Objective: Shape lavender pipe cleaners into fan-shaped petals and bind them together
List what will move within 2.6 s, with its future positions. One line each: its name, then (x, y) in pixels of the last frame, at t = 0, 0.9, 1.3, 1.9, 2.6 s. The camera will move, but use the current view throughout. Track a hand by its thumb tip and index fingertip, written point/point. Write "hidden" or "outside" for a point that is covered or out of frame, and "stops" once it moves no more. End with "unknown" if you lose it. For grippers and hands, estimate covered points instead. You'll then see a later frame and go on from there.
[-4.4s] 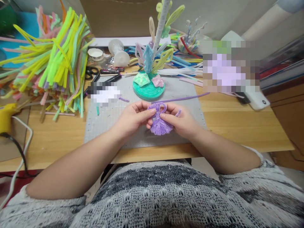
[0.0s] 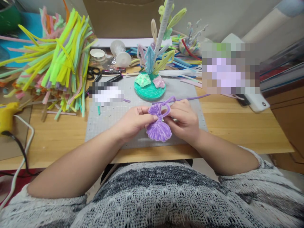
right hand: (163, 115)/(161, 120) (160, 116)/(157, 116) (163, 116)/(160, 118) (163, 118)/(166, 112) (161, 118)/(166, 116)

